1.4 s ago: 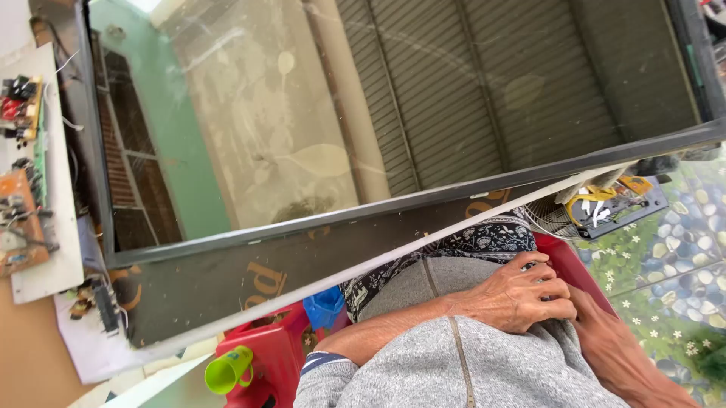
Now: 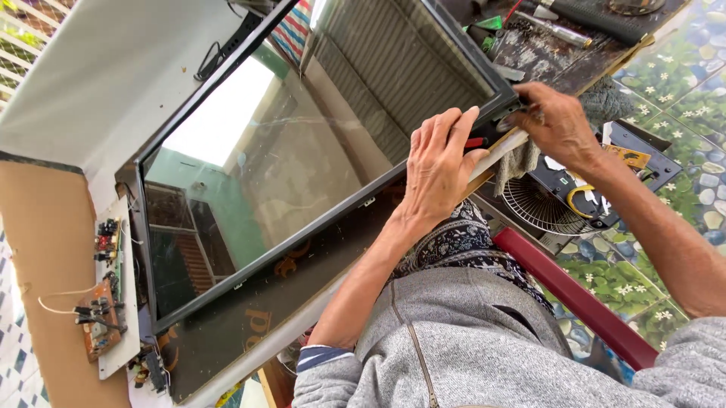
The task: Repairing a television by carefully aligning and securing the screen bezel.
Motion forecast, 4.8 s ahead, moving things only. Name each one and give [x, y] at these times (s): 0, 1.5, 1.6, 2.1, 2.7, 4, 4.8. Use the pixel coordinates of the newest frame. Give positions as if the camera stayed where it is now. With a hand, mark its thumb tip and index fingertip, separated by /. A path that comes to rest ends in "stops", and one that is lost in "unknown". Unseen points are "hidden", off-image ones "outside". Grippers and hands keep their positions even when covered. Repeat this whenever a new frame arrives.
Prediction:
flat-screen television with black bezel: [312, 153] [308, 136] [308, 136] [317, 137] [321, 134] [315, 112] [314, 106]
roll of black electrical tape: [505, 122] [500, 123] [500, 125] [507, 126] [494, 130] [496, 155] [501, 142]
left hand: [486, 153]/[472, 111] [469, 129]/[470, 107] [469, 131]/[470, 109] [468, 135]/[472, 107] [497, 148]/[480, 136] [502, 157]/[496, 159] [501, 153]/[499, 148]
right hand: [512, 119]/[509, 94] [505, 118]/[502, 78] [507, 118]/[502, 81] [511, 116]/[503, 96] [507, 118]/[506, 95] [528, 90]/[506, 74] [493, 53]/[484, 67]

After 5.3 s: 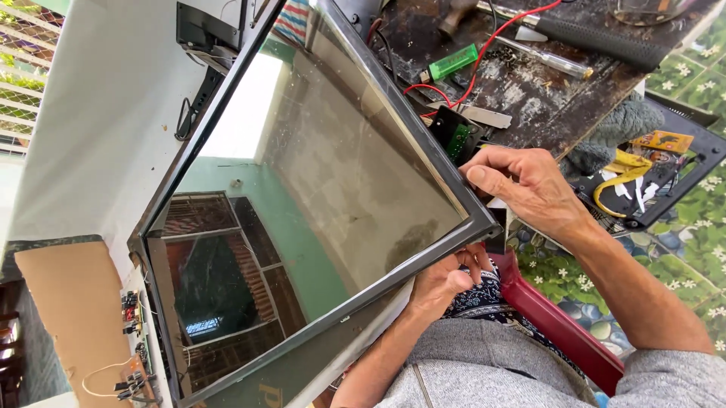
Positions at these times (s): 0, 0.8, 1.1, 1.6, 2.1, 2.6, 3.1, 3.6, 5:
flat-screen television with black bezel: [301, 204] [301, 196] [288, 219] [284, 230] [279, 231] [275, 239] [271, 248] [242, 296] [258, 258]
left hand: [472, 274]/[486, 259] [484, 303]/[490, 295] [459, 253]/[453, 234] [443, 257]/[441, 240] [440, 262]/[435, 244] [437, 269]/[438, 248] [438, 314]/[440, 310] [408, 296]/[402, 277] [459, 347]/[463, 317]
right hand: [468, 168]/[466, 188] [498, 237]/[479, 197] [563, 113]/[565, 97] [573, 42]/[581, 16] [552, 59]/[550, 75] [486, 161]/[492, 139] [552, 224]/[553, 222] [433, 265]/[422, 245] [514, 366]/[487, 334]

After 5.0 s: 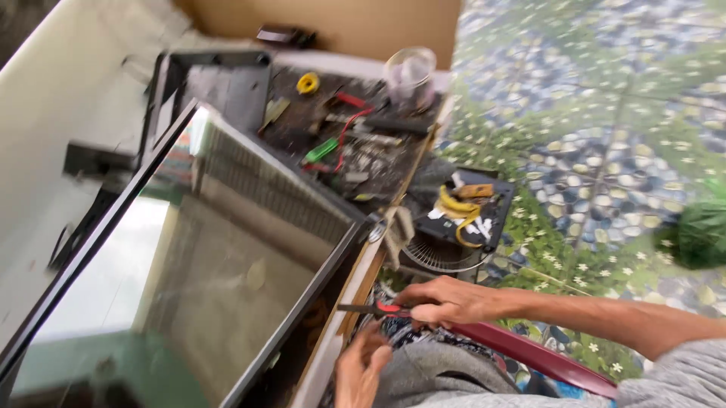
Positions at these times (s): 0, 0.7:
red and black handled cutting pliers: [386, 309] [409, 277]
left hand: [384, 352]/[380, 325] [380, 303]/[352, 269]
right hand: [413, 313]/[394, 311] [402, 308]/[406, 263]

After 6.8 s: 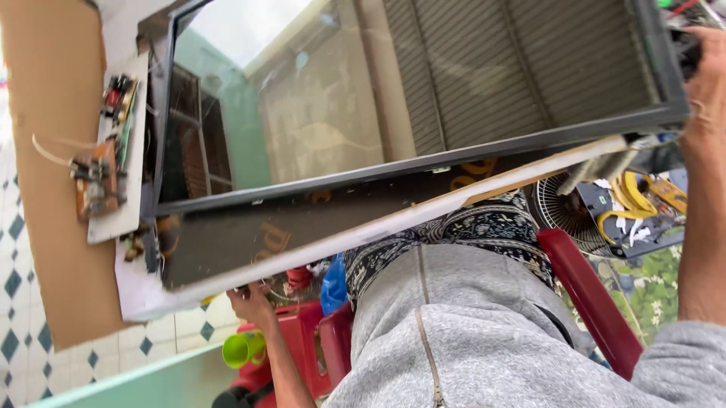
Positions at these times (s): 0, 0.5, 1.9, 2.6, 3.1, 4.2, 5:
flat-screen television with black bezel: [391, 74] [391, 74] [392, 63] [397, 57] [395, 56] [416, 63] [384, 57]
roll of black electrical tape: [649, 145] [649, 145] [649, 145] hidden hidden [628, 145] [621, 143]
red and black handled cutting pliers: [684, 48] [698, 38] stops
left hand: [248, 278]/[233, 276] [304, 287]/[290, 282] [548, 143]/[550, 125] [522, 141]/[539, 119] [528, 197]/[542, 181] [606, 151]/[597, 154] [600, 151]/[584, 159]
right hand: [664, 61]/[682, 29] outside [657, 131]/[673, 85] [648, 128]/[665, 78] [649, 141]/[639, 135] [660, 126]/[680, 81] [654, 71]/[634, 81]

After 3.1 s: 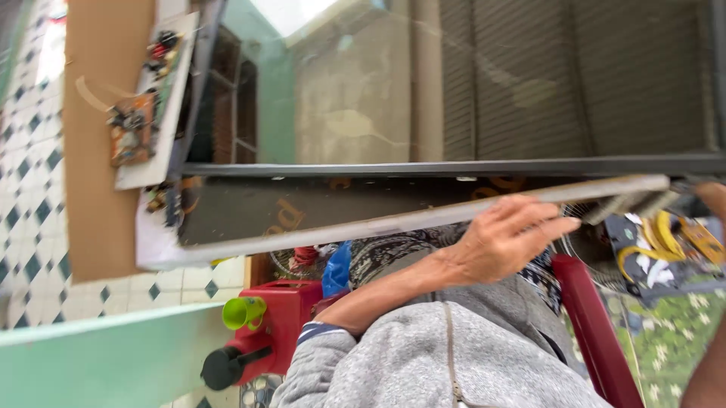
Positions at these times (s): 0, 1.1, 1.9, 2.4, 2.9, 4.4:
flat-screen television with black bezel: [442, 62] [458, 74] [428, 62] [427, 64] [427, 64] [431, 72]
roll of black electrical tape: hidden [675, 196] [667, 193] [675, 182] [682, 171] [583, 165]
left hand: [554, 233]/[574, 220] [649, 197]/[638, 197] [642, 196]/[622, 201] [673, 175]/[654, 192] [665, 194]/[656, 161] [570, 179]/[569, 191]
right hand: [698, 190]/[688, 182] [717, 185]/outside [725, 124]/[698, 128] unknown

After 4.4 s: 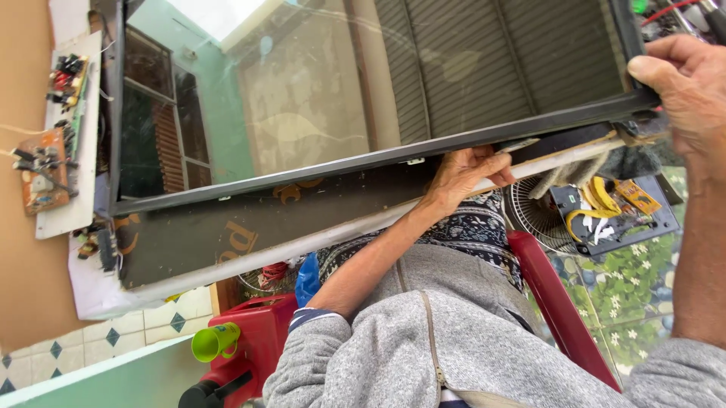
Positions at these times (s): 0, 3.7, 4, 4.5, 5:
flat-screen television with black bezel: [363, 68] [357, 53] stops
left hand: [507, 159]/[509, 171] [509, 162]/[513, 135] [516, 164]/[518, 141] [515, 165]/[520, 143] [513, 151]/[514, 166]
right hand: [632, 62]/[632, 54] [644, 125]/[684, 188] unknown

